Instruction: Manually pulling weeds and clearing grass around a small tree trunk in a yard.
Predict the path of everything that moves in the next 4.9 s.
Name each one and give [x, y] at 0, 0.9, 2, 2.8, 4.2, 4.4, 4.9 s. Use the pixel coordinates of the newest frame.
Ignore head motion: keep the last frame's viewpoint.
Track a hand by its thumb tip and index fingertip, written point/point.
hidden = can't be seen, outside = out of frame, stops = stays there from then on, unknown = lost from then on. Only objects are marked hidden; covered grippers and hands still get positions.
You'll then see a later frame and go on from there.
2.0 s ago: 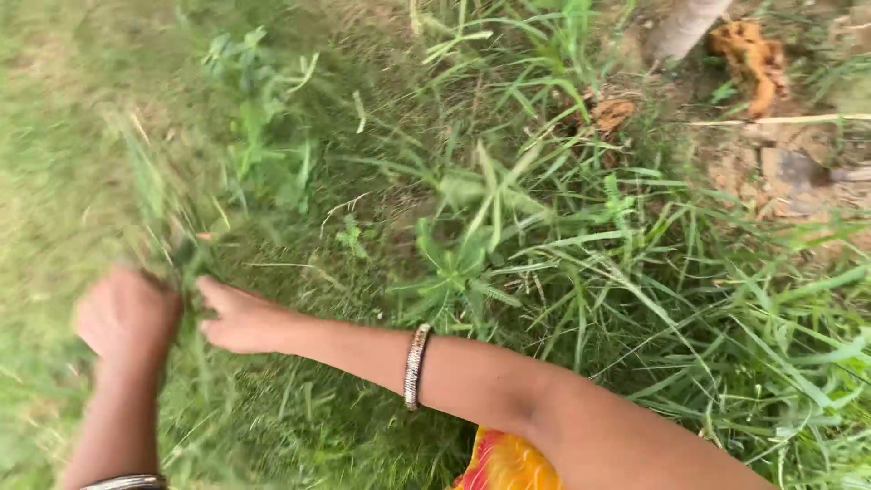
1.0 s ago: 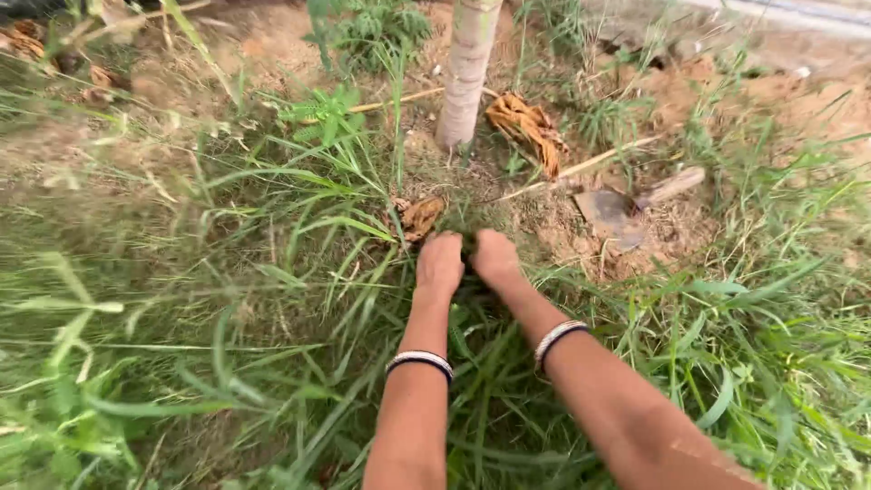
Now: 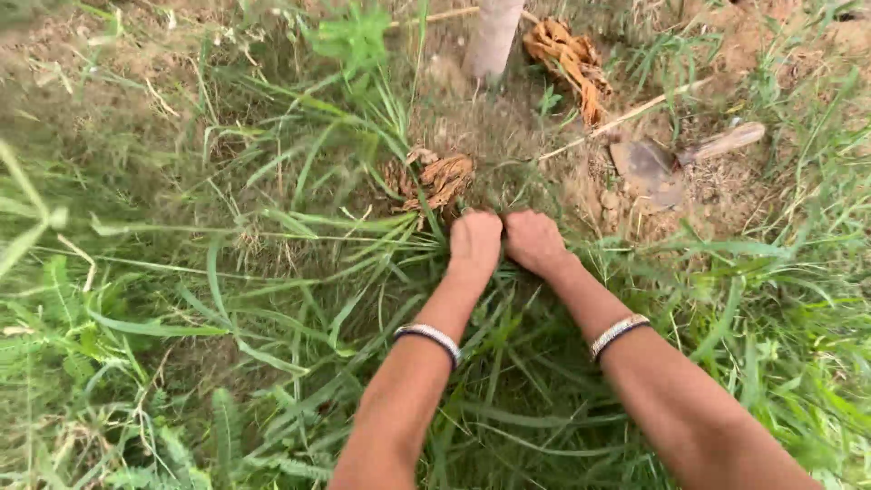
bundle of long grass with roots: [429, 245] [454, 255] hidden [413, 274] [354, 158] [354, 170] [359, 168]
right hand: [503, 233]/[512, 233] [507, 225]/[507, 212] [524, 182]/[503, 180] [504, 247]/[497, 232] [442, 161]/[447, 158] [444, 157]/[440, 141] [440, 163]/[437, 131]

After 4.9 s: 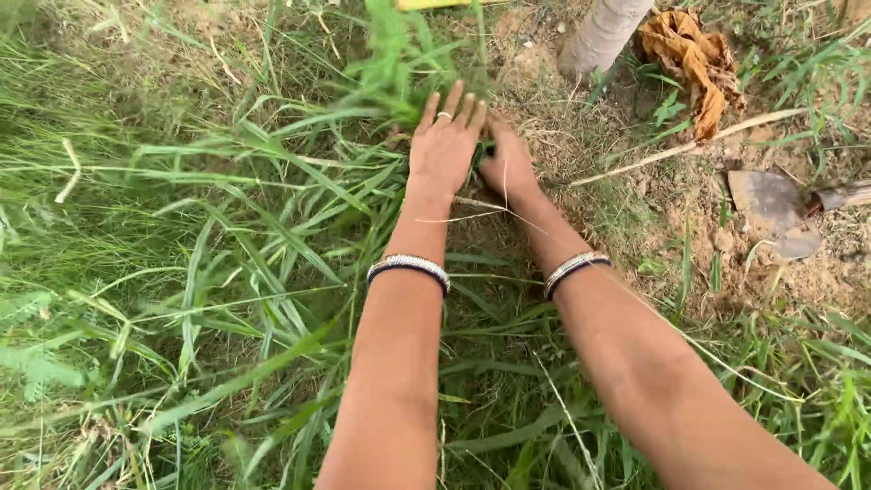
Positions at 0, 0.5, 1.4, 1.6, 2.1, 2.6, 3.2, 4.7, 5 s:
bundle of long grass with roots: [381, 157] [376, 146] [379, 191] [353, 168] [290, 167] [303, 190] [396, 245] [430, 304] [428, 316]
small crumpled brown leaf: hidden [394, 156] hidden hidden [387, 207] [319, 201] [400, 265] [504, 279] [526, 305]
long pale dry stalk: [687, 147] [687, 147] [687, 147] [687, 147] [687, 147] [650, 199] [699, 209] [680, 213] [689, 215]
left hand: [467, 132]/[479, 102] [461, 129]/[483, 89] [461, 179]/[464, 163] [426, 133]/[427, 119] [362, 149]/[349, 107] [378, 170]/[379, 161] [490, 208]/[494, 199] [552, 298]/[543, 301] [554, 301]/[548, 299]
right hand: [483, 155]/[482, 112] [467, 161]/[478, 112] [501, 194]/[483, 142] [468, 147]/[458, 87] [374, 147]/[366, 121] [412, 175]/[409, 157] [555, 240]/[578, 183] [578, 323]/[566, 296] [604, 324]/[613, 312]

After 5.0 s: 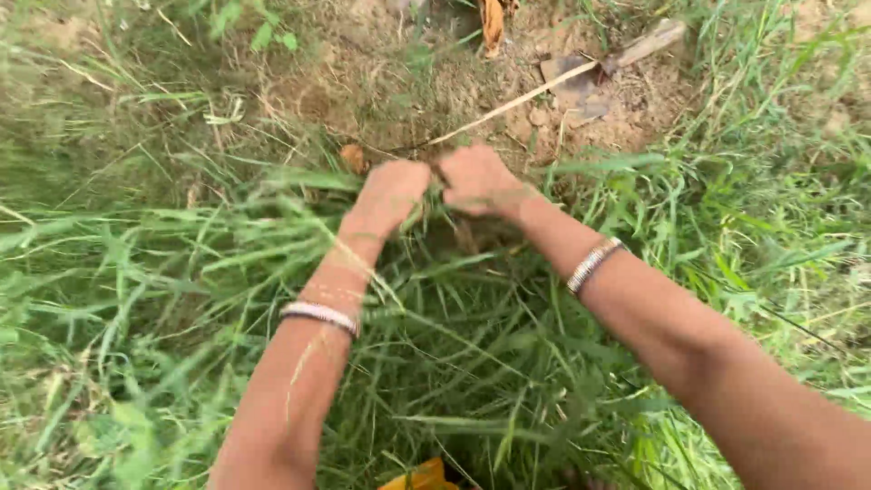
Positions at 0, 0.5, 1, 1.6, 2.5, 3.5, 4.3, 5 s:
bundle of long grass with roots: [320, 218] [372, 176] [348, 234] [374, 205] [495, 251] [535, 206] [439, 184] [303, 163]
small crumpled brown leaf: [354, 159] [347, 122] [350, 158] [366, 139] [399, 218] [422, 198] hidden hidden
long pale dry stalk: [514, 103] [530, 92] [518, 109] [524, 99] [562, 89] hidden [562, 99] [594, 101]
left hand: [419, 187]/[417, 189] [472, 145]/[467, 151] [435, 222]/[434, 221] [477, 185]/[469, 188] [523, 176]/[519, 183] [548, 166]/[553, 168] [540, 149]/[537, 151] [410, 151]/[408, 101]
right hand: [457, 193]/[465, 184] [511, 157]/[498, 138] [467, 236]/[448, 203] [501, 200]/[516, 191] [542, 165]/[533, 168] [570, 74]/[580, 67] [569, 204]/[542, 123] [496, 137]/[483, 101]

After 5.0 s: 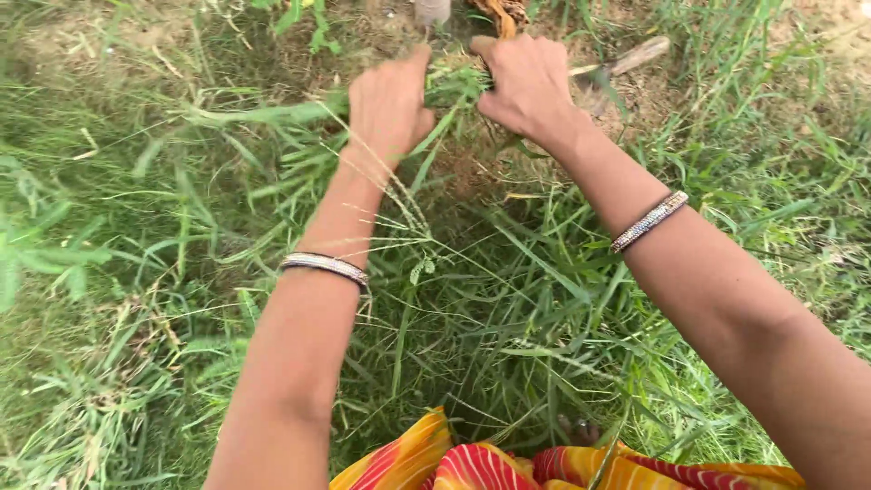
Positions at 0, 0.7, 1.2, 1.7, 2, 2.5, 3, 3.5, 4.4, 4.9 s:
bundle of long grass with roots: [327, 122] [52, 216] outside outside [121, 374] [121, 374] [121, 374] hidden hidden hidden
small crumpled brown leaf: hidden [157, 225] [28, 403] [40, 392] [54, 353] hidden hidden hidden hidden hidden
long pale dry stalk: [578, 71] [458, 158] [361, 239] [337, 245] [352, 224] stops
left hand: [419, 106]/[418, 61] [127, 148]/[121, 120] [12, 333]/outside [77, 423]/[30, 403] [154, 260]/[138, 268] [325, 99]/[329, 95] [569, 91]/[567, 86] [682, 153]/[658, 131] [658, 204]/[650, 206] [660, 207]/[652, 211]
right hand: [491, 91]/[481, 61] [225, 136]/[188, 91] [99, 290]/[75, 273] [137, 368]/[81, 351] [186, 258]/[150, 241] [360, 104]/[341, 78] [610, 97]/[618, 90] [730, 124]/[713, 109] [684, 191]/[676, 174] [680, 207]/[671, 193]

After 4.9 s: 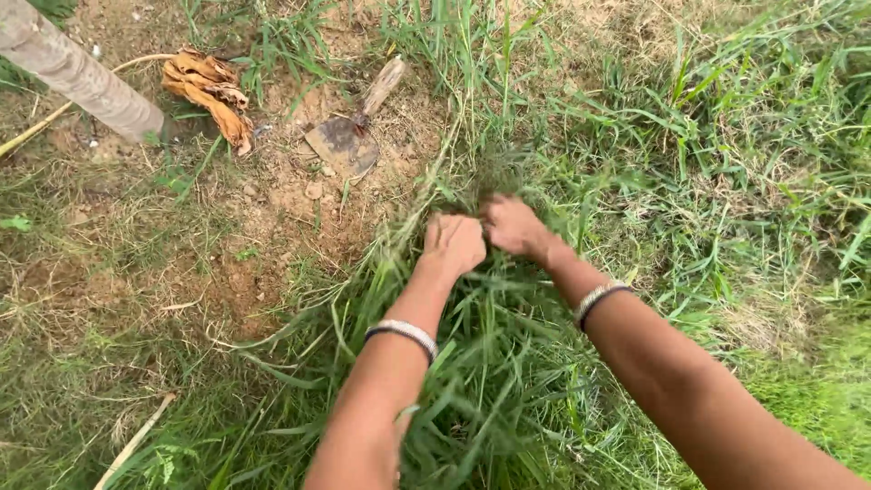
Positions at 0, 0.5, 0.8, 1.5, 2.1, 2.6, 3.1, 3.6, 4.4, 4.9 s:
bunch of leafy grass weeds: [470, 272] [446, 262] [360, 227] [388, 268] [374, 270] [269, 283] [253, 274] [295, 261] [251, 240] [219, 326]
left hand: [468, 243]/[465, 247] [449, 196]/[442, 211] [333, 158]/[338, 183] [356, 255]/[352, 267] [347, 248]/[339, 251] [244, 269]/[229, 252] [274, 287]/[249, 294] [329, 264]/[292, 271] [246, 192]/[225, 163] [178, 333]/[132, 304]
right hand: [488, 231]/[477, 215] [466, 179]/[474, 184] [412, 133]/[411, 116] [413, 179]/[419, 175] [430, 202]/[429, 220] [367, 220]/[343, 220] [387, 256]/[346, 242] [371, 261]/[359, 247] [240, 200]/[247, 177] [348, 282]/[328, 268]

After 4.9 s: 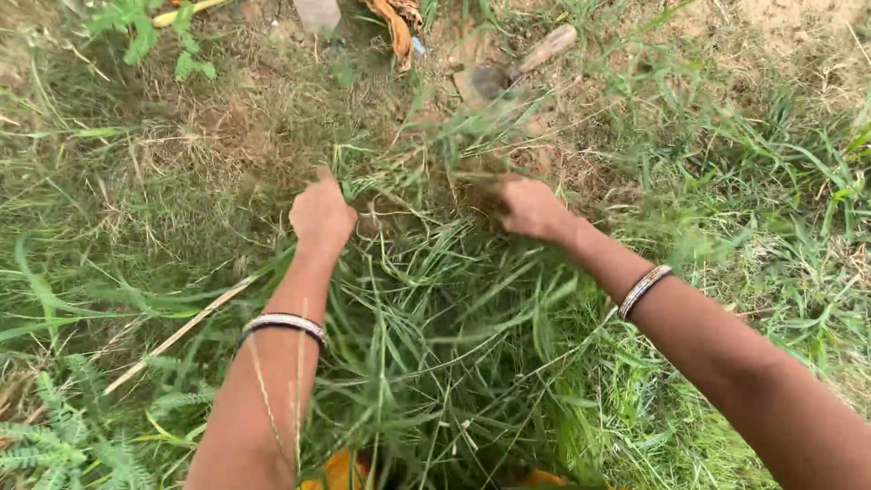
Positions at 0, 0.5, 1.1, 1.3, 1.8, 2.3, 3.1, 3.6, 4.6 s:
bunch of leafy grass weeds: [374, 218] [375, 187] [383, 174] [417, 205] [450, 216] [487, 247] [209, 238] [329, 265] [151, 325]
left hand: [345, 211]/[320, 175] [358, 185]/[335, 144] [366, 191]/[340, 152] [397, 224]/[380, 183] [446, 227]/[420, 199] [469, 273]/[447, 217] [203, 257]/[131, 191] [320, 296]/[270, 236] [137, 353]/[53, 313]
right hand: [494, 217]/[478, 201] [449, 240]/[460, 240] [438, 234]/[440, 214] [476, 238]/[467, 217] [481, 237]/[465, 214] [496, 284]/[500, 279] [448, 285]/[432, 266] [428, 300]/[437, 292] [357, 346]/[346, 339]

